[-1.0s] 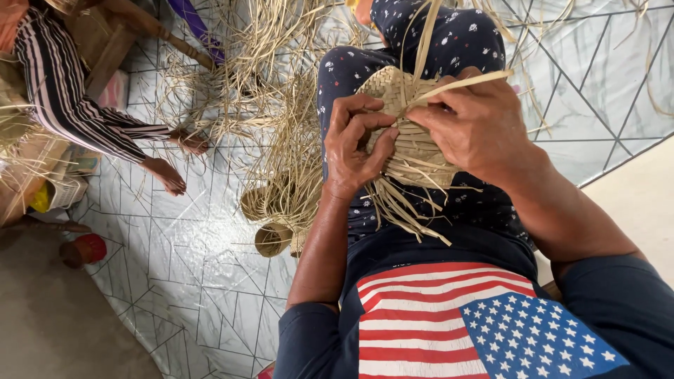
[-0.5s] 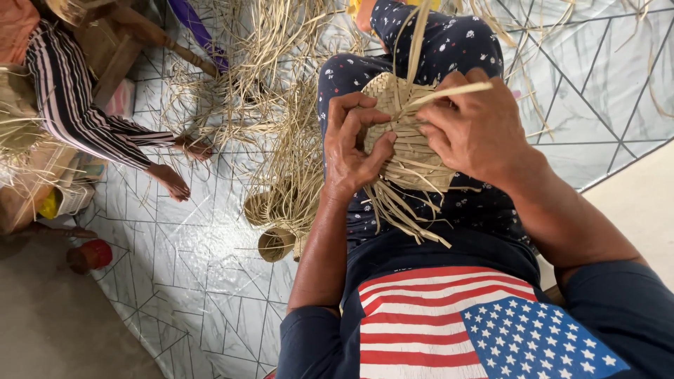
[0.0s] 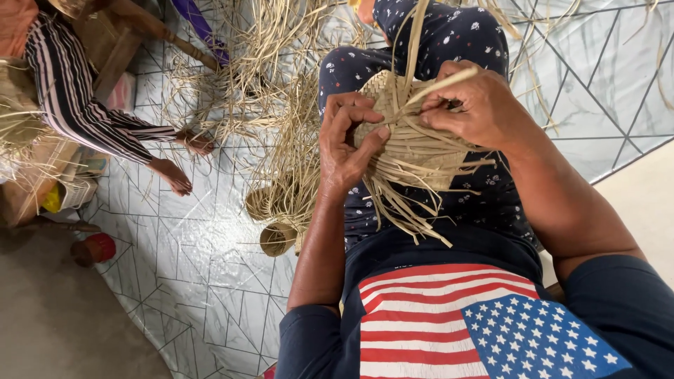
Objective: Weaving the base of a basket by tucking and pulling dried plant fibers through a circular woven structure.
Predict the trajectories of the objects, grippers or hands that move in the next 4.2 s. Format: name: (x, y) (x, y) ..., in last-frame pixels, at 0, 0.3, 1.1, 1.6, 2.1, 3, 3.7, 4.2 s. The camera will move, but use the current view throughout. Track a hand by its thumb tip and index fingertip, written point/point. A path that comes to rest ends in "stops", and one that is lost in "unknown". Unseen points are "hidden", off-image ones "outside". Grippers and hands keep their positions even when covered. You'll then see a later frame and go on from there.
partly woven straw basket: (413, 133) (409, 132) (408, 132) (409, 130) (409, 128) (409, 128) (407, 131) (388, 107)
left hand: (387, 132)/(377, 120) (383, 136)/(375, 117) (389, 138)/(381, 128) (380, 133)/(377, 121) (379, 129)/(376, 114) (375, 120)/(377, 106) (381, 122)/(376, 110) (374, 113)/(363, 99)
right hand: (425, 121)/(432, 108) (417, 121)/(414, 117) (423, 131)/(430, 121) (427, 126)/(435, 122) (429, 129)/(437, 121) (424, 126)/(434, 120) (418, 128)/(423, 122) (429, 94)/(439, 63)

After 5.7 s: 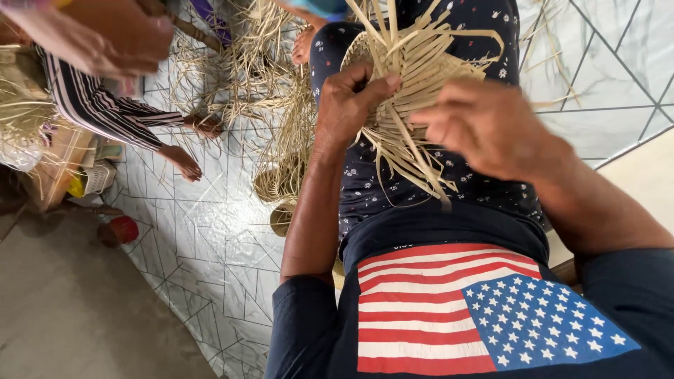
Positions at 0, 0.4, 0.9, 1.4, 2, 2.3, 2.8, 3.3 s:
partly woven straw basket: (398, 88) (405, 91) (406, 95) (407, 98) (403, 106) (401, 98) stops
left hand: (393, 79)/(371, 98) (401, 85)/(378, 103) (401, 87)/(384, 105) (394, 86)/(374, 104) (378, 82)/(372, 76) (379, 128)/(386, 123) (373, 146)/(356, 133) (365, 135)/(355, 129)
right hand: (433, 129)/(418, 114) (427, 81)/(455, 85) (421, 91)/(438, 84) (431, 95)/(425, 86) (426, 100)/(419, 93) (426, 96)/(423, 87) (423, 103)/(419, 98) (421, 102)/(415, 98)

